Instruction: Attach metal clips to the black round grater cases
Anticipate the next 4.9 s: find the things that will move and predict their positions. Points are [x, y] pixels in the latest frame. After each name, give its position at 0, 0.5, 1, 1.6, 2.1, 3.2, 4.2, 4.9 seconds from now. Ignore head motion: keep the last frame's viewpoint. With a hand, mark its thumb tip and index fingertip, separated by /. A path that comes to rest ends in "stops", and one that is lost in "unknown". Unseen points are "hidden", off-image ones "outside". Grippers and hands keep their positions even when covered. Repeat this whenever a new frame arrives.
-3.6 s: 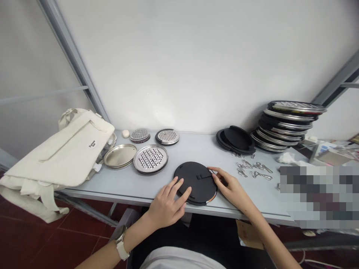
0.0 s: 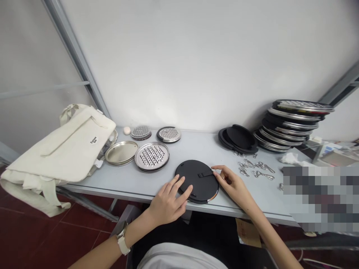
black round grater case: [197, 181] [197, 181] [197, 181] [197, 181] [197, 181] [197, 181] [197, 177] [193, 160]
small metal clip: [215, 171] [215, 171] [212, 169] [214, 170] [214, 170] [214, 171] [216, 170] [210, 156]
right hand: [215, 172]/[212, 170] [217, 172]/[214, 173] [217, 171]/[210, 168] [215, 173]/[211, 169] [216, 172]/[211, 169] [215, 173]/[211, 170] [216, 172]/[212, 168] [210, 157]/[207, 156]

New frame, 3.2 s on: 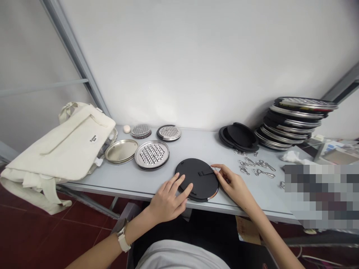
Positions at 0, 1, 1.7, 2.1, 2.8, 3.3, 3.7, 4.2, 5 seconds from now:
black round grater case: [197, 179] [197, 176] [193, 158] [191, 154] stops
small metal clip: [214, 169] [216, 168] [210, 154] [205, 146] stops
left hand: [183, 198]/[193, 184] [183, 191]/[193, 181] [202, 171]/[208, 159] [205, 165]/[206, 151] [204, 164]/[206, 152] stops
right hand: [215, 171]/[211, 168] [216, 170]/[212, 166] [211, 156]/[207, 154] [206, 146]/[203, 147] [206, 144]/[203, 147] [206, 144]/[203, 147] [206, 145]/[203, 147] [206, 145]/[203, 147] [207, 148]/[205, 147]

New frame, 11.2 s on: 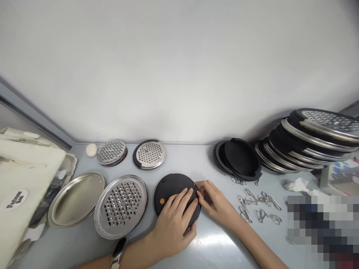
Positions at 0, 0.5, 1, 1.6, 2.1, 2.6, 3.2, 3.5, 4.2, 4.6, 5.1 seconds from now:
right hand: [199, 193]/[194, 189] [200, 192]/[195, 188] [200, 193]/[195, 188] [199, 193]/[195, 188] [199, 193]/[193, 186] [199, 192]/[194, 187] [202, 187]/[196, 182] [201, 188]/[200, 192] [202, 187]/[204, 193] [204, 183]/[205, 191] [199, 189]/[193, 184]

